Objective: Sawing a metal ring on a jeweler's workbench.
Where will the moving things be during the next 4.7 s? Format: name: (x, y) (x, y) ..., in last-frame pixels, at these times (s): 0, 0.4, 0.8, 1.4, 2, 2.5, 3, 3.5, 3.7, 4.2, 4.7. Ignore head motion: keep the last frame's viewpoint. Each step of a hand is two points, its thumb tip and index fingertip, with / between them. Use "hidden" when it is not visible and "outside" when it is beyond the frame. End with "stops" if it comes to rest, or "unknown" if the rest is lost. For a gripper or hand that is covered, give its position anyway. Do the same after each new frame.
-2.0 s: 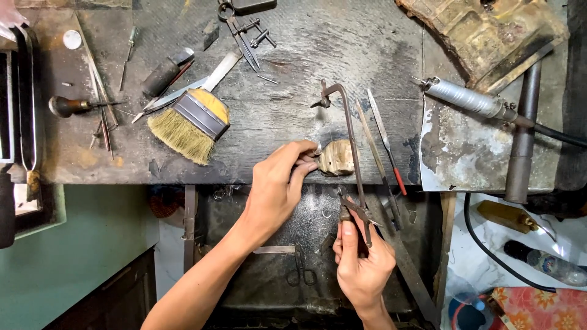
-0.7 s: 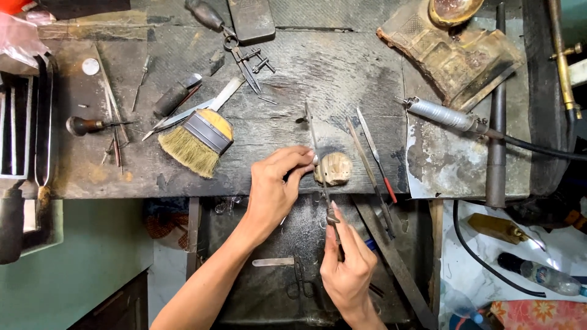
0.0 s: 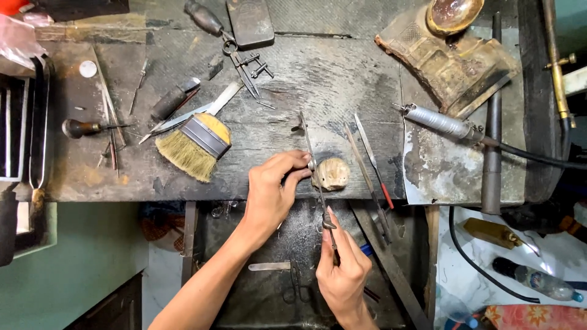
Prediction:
jeweler's saw with wooden handle: (321, 196) (321, 195) (322, 189) (320, 189) (318, 189) (317, 190) (326, 211) (317, 184) (317, 183) (319, 196) (327, 210)
right hand: (327, 236)/(329, 212) (326, 237)/(329, 214) (326, 230)/(331, 211) (325, 228)/(328, 209) (323, 229)/(327, 208) (325, 230)/(328, 206) (331, 256)/(334, 236) (324, 226)/(327, 205) (324, 226)/(328, 205) (326, 240)/(330, 216) (330, 248)/(336, 225)

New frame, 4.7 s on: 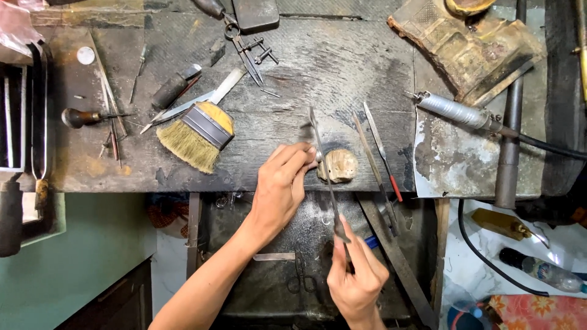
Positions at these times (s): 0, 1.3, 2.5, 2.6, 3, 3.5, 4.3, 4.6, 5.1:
jeweler's saw with wooden handle: (333, 202) (330, 204) (321, 178) (321, 178) (327, 196) (331, 201) (325, 187) (329, 207) (329, 188)
right hand: (336, 241)/(342, 218) (337, 242)/(338, 219) (330, 226)/(334, 203) (331, 228)/(336, 203) (336, 240)/(337, 217) (336, 244)/(340, 222) (332, 231)/(336, 209) (334, 246)/(339, 221) (335, 230)/(339, 210)

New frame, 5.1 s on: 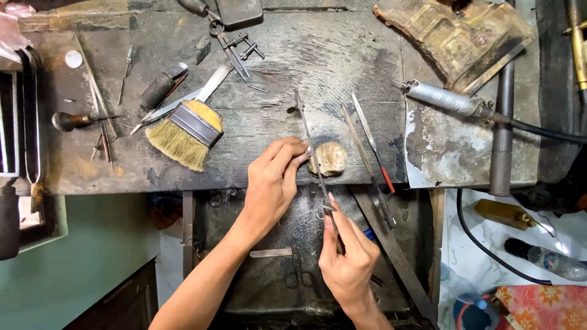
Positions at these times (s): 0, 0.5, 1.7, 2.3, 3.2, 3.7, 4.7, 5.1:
right hand: (328, 222)/(331, 202) (326, 219)/(329, 198) (328, 227)/(332, 208) (325, 225)/(328, 203) (333, 221)/(336, 197) (327, 213)/(328, 185) stops

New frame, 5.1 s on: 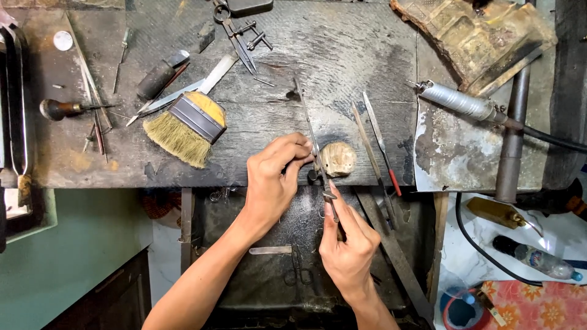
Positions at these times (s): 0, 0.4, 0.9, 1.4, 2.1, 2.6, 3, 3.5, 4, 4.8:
jeweler's saw with wooden handle: (322, 171) (321, 170) (326, 189) (325, 183) (321, 174) (331, 207) (324, 177) (323, 178) (331, 190) (323, 182)
left hand: (304, 160)/(307, 155) (306, 159)/(307, 156) (304, 161)/(307, 157) (305, 162)/(308, 156) (306, 162)/(306, 158) (303, 160)/(308, 155) (308, 162)/(310, 155) (307, 161)/(309, 155) (308, 157)/(311, 143) (306, 160)/(308, 154)
right hand: (329, 210)/(331, 187) (327, 210)/(331, 186) (332, 232)/(336, 212) (331, 227)/(337, 204) (331, 225)/(334, 199) (334, 241)/(339, 219) (332, 221)/(335, 199) (332, 224)/(334, 201) (337, 231)/(342, 210) (332, 227)/(335, 203)

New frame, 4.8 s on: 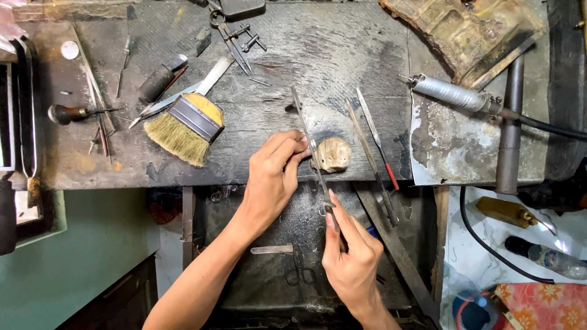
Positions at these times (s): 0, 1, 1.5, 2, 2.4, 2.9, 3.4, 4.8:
jeweler's saw with wooden handle: (320, 178) (396, 152) (397, 140) stops
silver metal ring: (312, 145) (310, 156) (307, 195) (269, 203) (246, 200) (272, 208) (291, 205) (324, 219)
wide yellow bristle brush: (185, 128) (185, 128) (185, 128) (185, 128) (175, 106) (317, 208) (349, 211) (310, 280)
left hand: (302, 155)/(304, 150) (308, 164)/(310, 135) (307, 202)/(303, 184) (270, 209)/(260, 195) (256, 206)/(249, 193) (273, 212)/(272, 199) (293, 207)/(293, 185) (316, 211)/(322, 204)
right hand: (330, 222)/(332, 198) (423, 188)/(430, 169) (380, 230)/(387, 238) (207, 142)/(219, 105) (193, 123)/(203, 89) (341, 220)/(346, 195) (364, 223)/(378, 198) (327, 220)/(331, 214)

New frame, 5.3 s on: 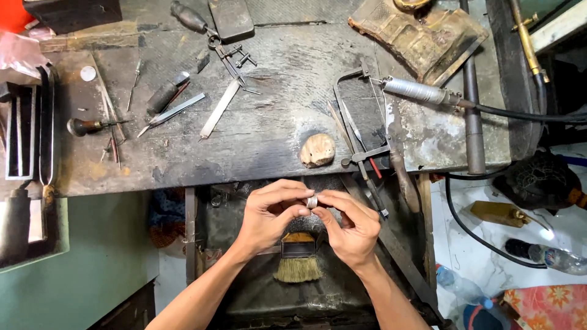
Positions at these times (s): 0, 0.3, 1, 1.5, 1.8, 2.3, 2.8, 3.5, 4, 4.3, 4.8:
jeweler's saw with wooden handle: (370, 143) (370, 143) (370, 143) (369, 133) (370, 167) (305, 235) (279, 268) (302, 233) (348, 222) (340, 226) (326, 228)
silver metal ring: (312, 202) (314, 201) (307, 201) (296, 170) (276, 154) (276, 154) (276, 154) (276, 154) (276, 154) (285, 161) (304, 199)
left hand: (311, 208)/(311, 194) (310, 208)/(310, 188) (311, 204)/(306, 191) (295, 180)/(296, 165) (275, 166)/(269, 138) (319, 269)/(328, 211) (253, 304)/(281, 273) (321, 248)/(324, 201) (269, 167)/(278, 140) (288, 171)/(289, 152) (306, 213)/(305, 194)
right hand: (315, 206)/(319, 201) (315, 206)/(320, 200) (323, 204)/(325, 207) (390, 159)/(401, 130) (384, 203)/(413, 161) (345, 257)/(340, 231) (335, 278)/(306, 294) (323, 266)/(318, 239) (340, 268)/(356, 216) (342, 279)/(345, 226) (338, 287)/(330, 236)

